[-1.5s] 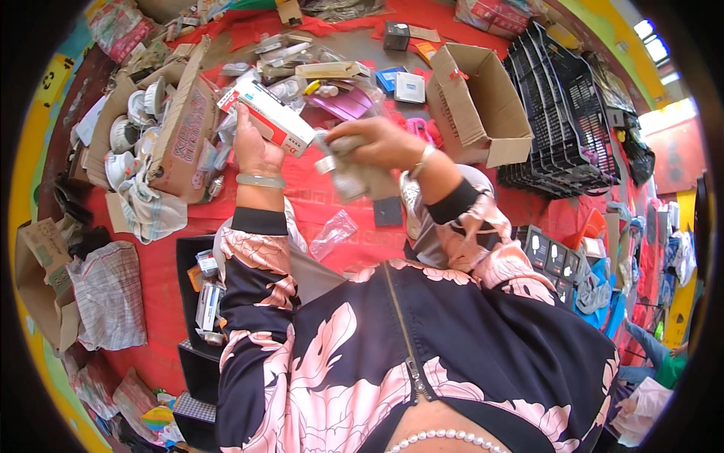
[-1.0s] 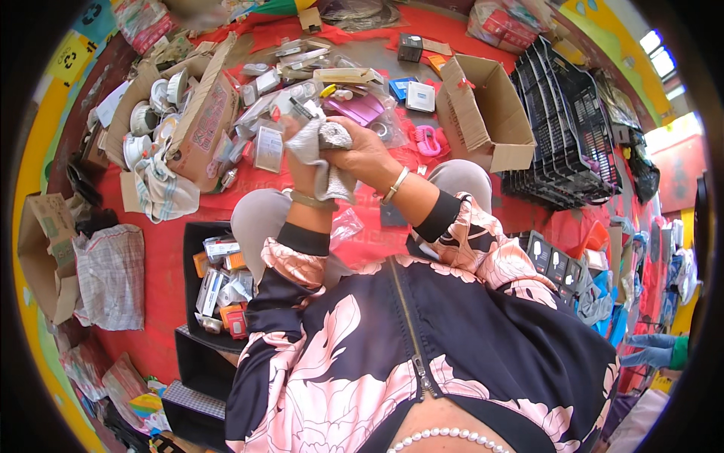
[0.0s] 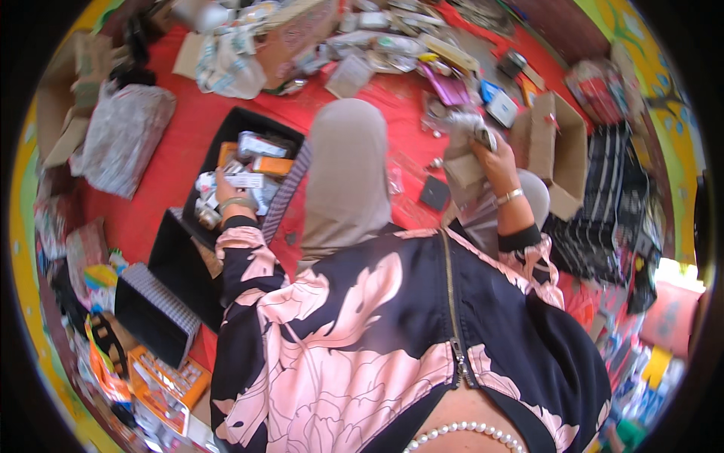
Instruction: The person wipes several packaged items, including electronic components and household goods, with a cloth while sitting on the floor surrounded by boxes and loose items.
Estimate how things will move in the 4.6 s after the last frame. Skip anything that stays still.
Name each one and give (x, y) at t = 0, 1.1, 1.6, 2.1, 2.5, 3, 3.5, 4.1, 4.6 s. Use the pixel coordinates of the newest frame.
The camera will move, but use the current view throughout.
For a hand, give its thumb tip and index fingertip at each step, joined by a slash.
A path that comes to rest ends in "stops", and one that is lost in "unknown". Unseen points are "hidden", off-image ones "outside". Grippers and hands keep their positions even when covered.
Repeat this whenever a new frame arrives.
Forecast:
gray wiping cloth: (466, 153) (428, 220) (430, 214) (456, 162) hidden hidden hidden (452, 162) (470, 123)
long white and red box: (242, 180) hidden hidden hidden hidden (232, 200) (232, 200) hidden hidden
flat dark square piece: (434, 193) (427, 198) (418, 206) (504, 85) stops
left hand: (216, 170)/(227, 166) (373, 62)/(383, 64) (379, 60)/(390, 63) (362, 53)/(372, 54) (345, 55)/(359, 57) (383, 35)/(389, 42) (406, 19)/(404, 24) (354, 12)/(357, 24) (377, 38)/(382, 43)
right hand: (471, 142)/(474, 131) (437, 204)/(442, 194) (435, 197)/(436, 195) (458, 152)/(454, 150) (411, 242)/(402, 240) (441, 200)/(428, 202) (423, 191)/(414, 193) (441, 149)/(433, 149) (455, 100)/(455, 103)

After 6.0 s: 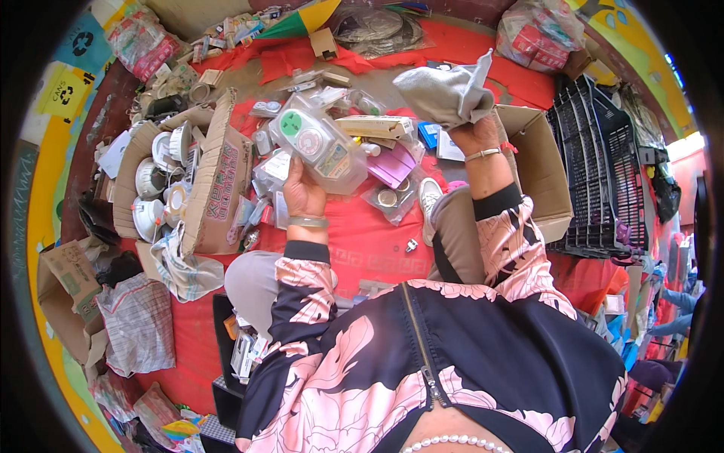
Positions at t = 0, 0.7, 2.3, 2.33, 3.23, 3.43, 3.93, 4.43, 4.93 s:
gray wiping cloth: (446, 94) (310, 251) (366, 123) (374, 116) (318, 238) (379, 180) (303, 235) (353, 216) (296, 269)
green and white timer socket in clear pack: (316, 143) (314, 150) (340, 240) (334, 238) (294, 210) (278, 220) (284, 211) (303, 219) (277, 216)
left hand: (296, 158)/(300, 144) (284, 213)/(302, 183) (316, 259)/(315, 233) (312, 257)/(312, 231) (287, 232)/(287, 213) (263, 237)/(261, 218) (278, 239)/(276, 218) (284, 239)/(280, 210) (243, 234)/(281, 202)
right hand: (477, 86)/(459, 79) (310, 244)/(287, 211) (357, 113)/(366, 91) (361, 107)/(371, 83) (357, 278)/(336, 271) (394, 210)/(378, 198) (343, 266)/(333, 261) (345, 196)/(326, 172) (307, 299)/(285, 288)

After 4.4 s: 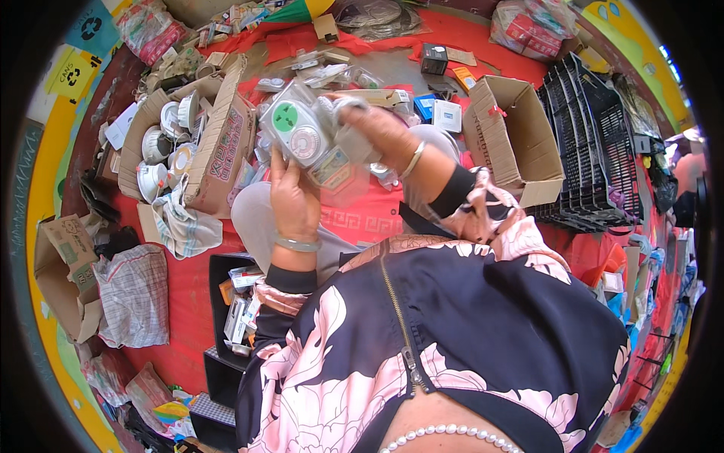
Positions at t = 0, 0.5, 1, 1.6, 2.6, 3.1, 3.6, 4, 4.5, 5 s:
gray wiping cloth: (351, 130) (297, 172) (384, 68) (344, 108) (296, 167) (275, 208) (339, 113) (311, 148) (353, 126) (360, 170)
green and white timer socket in clear pack: (305, 140) (282, 139) (292, 172) (337, 166) (271, 157) (262, 152) (293, 170) (280, 167) (258, 177) (307, 173)
left hand: (287, 157)/(285, 134) (249, 154)/(287, 128) (257, 158)/(292, 131) (299, 147)/(336, 138) (271, 159)/(297, 138) (248, 182)/(267, 158) (248, 161)/(280, 135) (247, 164)/(269, 139) (231, 177)/(247, 154) (260, 173)/(279, 156)
right hand: (344, 107)/(328, 96) (304, 207)/(285, 187) (401, 46)/(385, 29) (337, 109)/(334, 94) (311, 171)/(283, 139) (312, 224)/(279, 209) (350, 98)/(335, 83) (314, 178)/(299, 146) (358, 76)/(335, 66) (321, 134)/(299, 146)

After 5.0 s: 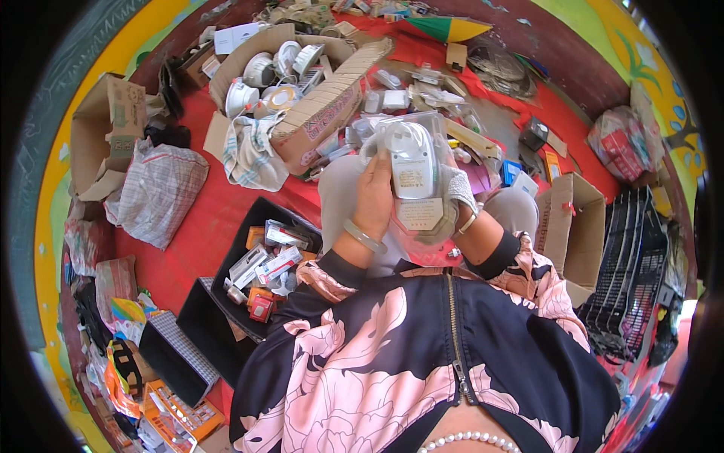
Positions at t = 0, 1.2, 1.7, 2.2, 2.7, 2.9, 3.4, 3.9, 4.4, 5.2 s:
gray wiping cloth: (455, 198) (476, 185) (480, 184) (492, 186) (493, 193) (492, 185) (501, 201) (487, 212) (453, 149) (489, 124)
green and white timer socket in clear pack: (414, 176) (261, 300) hidden hidden hidden hidden hidden hidden hidden hidden
white car charger in blister pack: (385, 128) (385, 128) (385, 128) (385, 128) (381, 131) (404, 116) (491, 151) (450, 170) (444, 183) (437, 169)
left hand: (382, 151)/(402, 147) (257, 302)/(259, 298) (260, 254)/(265, 255) (377, 119)/(367, 119) (370, 135)/(364, 137) (381, 112)/(380, 111) (466, 167)/(476, 161) (424, 146)/(443, 148) (427, 166)/(444, 159) (404, 150)/(423, 142)
right hand: (440, 150)/(415, 149) (492, 160)/(474, 160) (506, 165)/(490, 159) (515, 172)/(499, 163) (514, 181)/(501, 175) (511, 176)/(501, 169) (518, 149)/(496, 140) (478, 170)/(466, 171) (444, 200)/(442, 166) (494, 121)/(501, 102)

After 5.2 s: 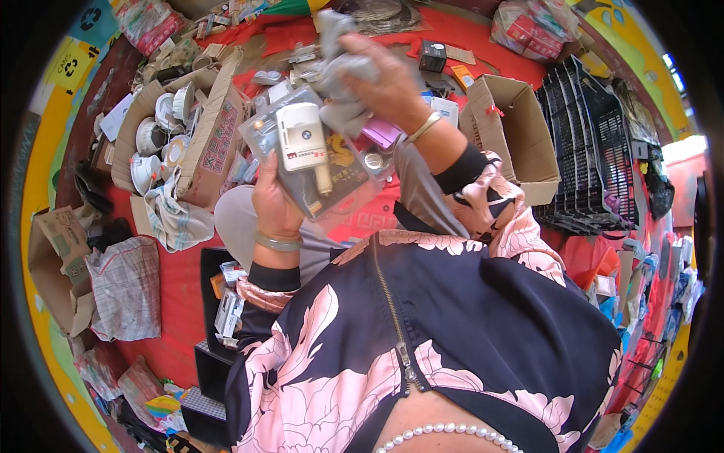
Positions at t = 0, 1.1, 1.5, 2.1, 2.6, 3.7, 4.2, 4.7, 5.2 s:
gray wiping cloth: (344, 77) (312, 103) (277, 122) (302, 82) (330, 119) (382, 115) (349, 82) (320, 92) (330, 96)
white car charger in blister pack: (310, 153) (335, 172) (316, 155) (342, 168) (351, 178) (337, 180) (286, 156) (302, 169) (308, 169)
left hand: (270, 153)/(288, 133) (304, 149)/(303, 125) (319, 165)/(312, 144) (317, 163)/(328, 145) (320, 169)/(332, 157) (302, 175)/(310, 166) (241, 171)/(247, 146) (257, 171)/(262, 149) (263, 170)/(265, 147)
right hand: (345, 72)/(348, 48) (318, 85)/(320, 63) (301, 169)/(272, 142) (330, 107)/(310, 83) (308, 140)/(307, 121) (357, 120)/(348, 102) (353, 41)/(339, 53) (308, 91)/(294, 84) (318, 98)/(310, 94)

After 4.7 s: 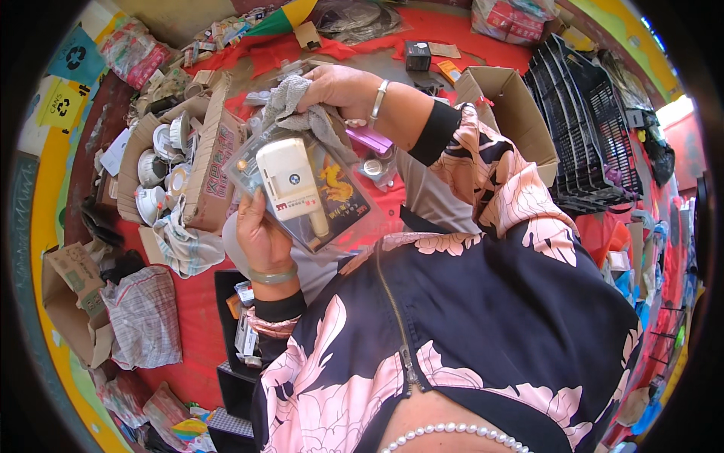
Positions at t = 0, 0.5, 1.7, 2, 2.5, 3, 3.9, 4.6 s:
gray wiping cloth: (305, 111) (316, 113) (349, 162) (339, 144) (339, 111) (396, 61) (350, 116) (336, 116)
white car charger in blister pack: (299, 187) (304, 186) (225, 167) (262, 147) (341, 194) (312, 183) (292, 174) (300, 174)
left hand: (256, 194)/(258, 173) (261, 192)/(261, 170) (185, 196)/(190, 173) (211, 184)/(224, 154) (325, 182)/(325, 172) (300, 184)/(308, 171) (271, 176)/(272, 158) (271, 176)/(271, 159)
right hand: (293, 112)/(279, 106) (304, 117)/(296, 113) (350, 140)/(341, 138) (330, 117)/(322, 110) (333, 122)/(323, 113) (387, 31)/(378, 23) (317, 85)/(307, 83) (312, 118)/(298, 115)

